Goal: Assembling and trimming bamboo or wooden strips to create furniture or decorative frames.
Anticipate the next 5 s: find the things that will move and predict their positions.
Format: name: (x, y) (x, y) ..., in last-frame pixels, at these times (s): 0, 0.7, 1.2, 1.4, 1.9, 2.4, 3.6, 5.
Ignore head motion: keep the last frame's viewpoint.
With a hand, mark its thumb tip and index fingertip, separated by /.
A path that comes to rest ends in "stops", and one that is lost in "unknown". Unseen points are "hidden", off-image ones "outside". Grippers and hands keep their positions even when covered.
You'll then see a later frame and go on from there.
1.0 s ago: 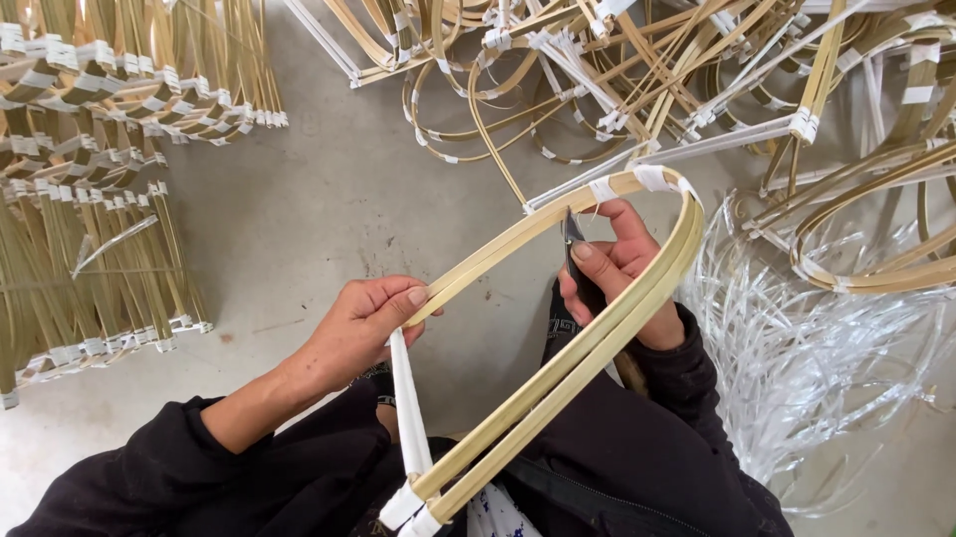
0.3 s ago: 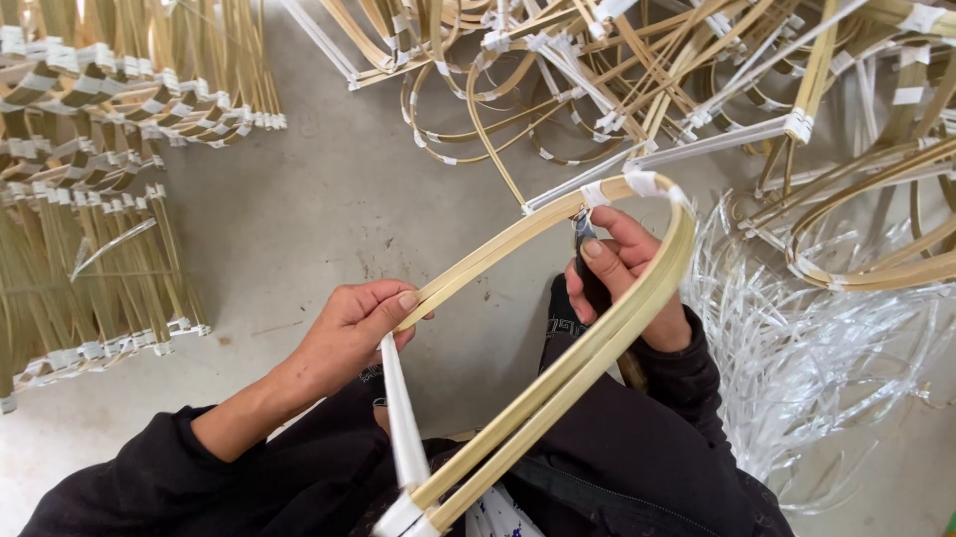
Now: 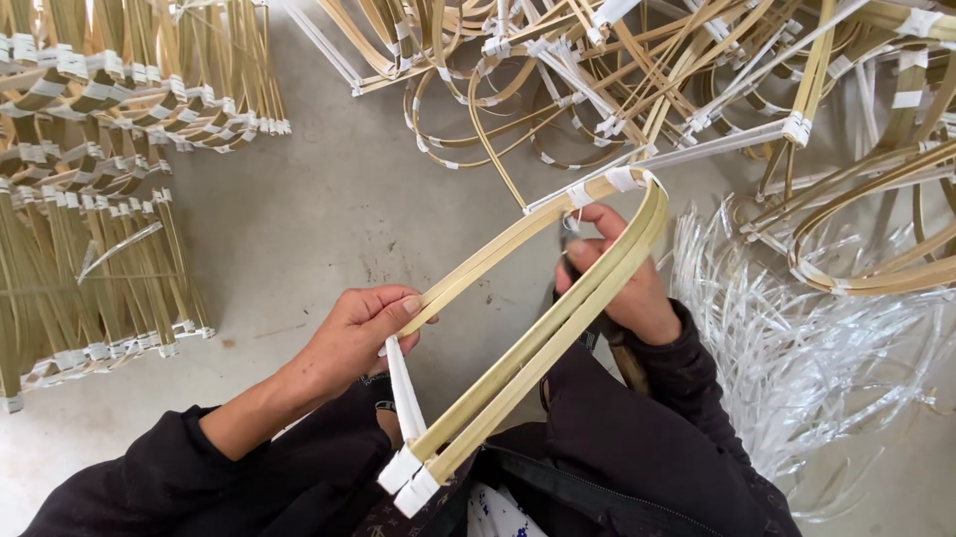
left hand: (416, 300)/(435, 323) (405, 315)/(452, 311) (400, 313)/(450, 316) (382, 293)/(437, 314) (387, 266)/(455, 309) (376, 265)/(462, 280) (462, 224)/(477, 229) (467, 228)/(488, 216)
right hand: (574, 248)/(568, 221) (556, 262)/(562, 225) (520, 267)/(514, 221) (527, 256)/(519, 216) (534, 249)/(507, 217) (525, 253)/(498, 246) (507, 272)/(482, 237) (500, 281)/(483, 251)

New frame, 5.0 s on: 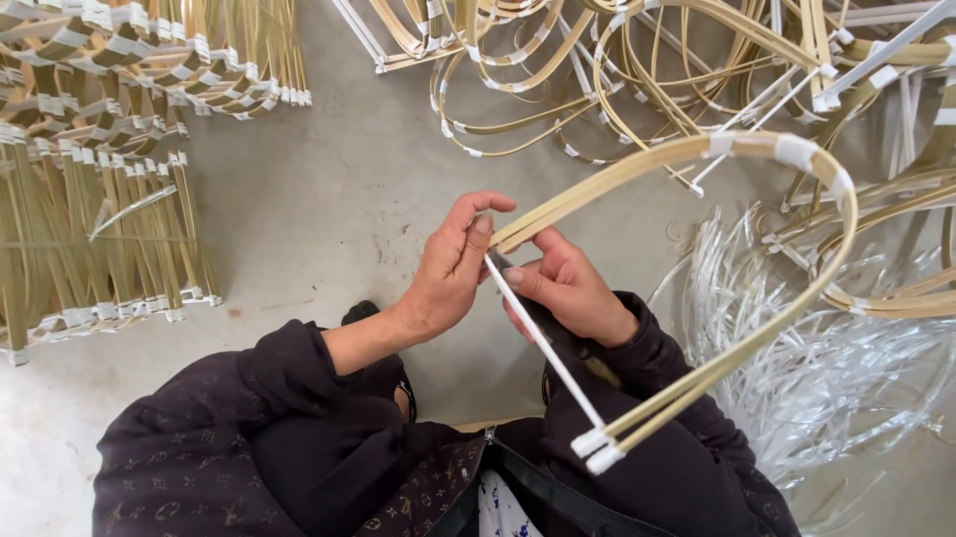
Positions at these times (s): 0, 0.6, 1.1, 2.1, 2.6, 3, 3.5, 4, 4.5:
left hand: (486, 216)/(507, 206) (487, 226)/(504, 222) (442, 249)/(462, 249) (483, 237)/(513, 242) (472, 233)/(500, 242) (456, 255)/(485, 264) (480, 255)/(495, 278) (481, 272)/(496, 296) (449, 284)/(463, 309)
right hand: (514, 273)/(499, 242) (516, 273)/(505, 243) (592, 240)/(580, 223) (548, 253)/(531, 245) (544, 260)/(536, 240) (596, 249)/(584, 228) (550, 248)/(546, 228) (543, 276)/(527, 271) (556, 265)/(542, 247)

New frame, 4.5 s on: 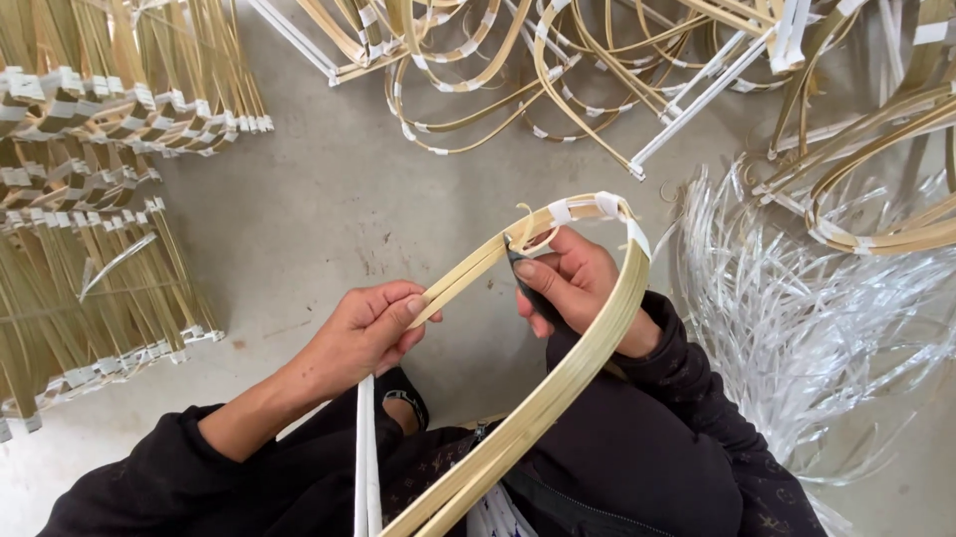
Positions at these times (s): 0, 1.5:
left hand: (419, 299)/(439, 322) (442, 316)/(472, 322)

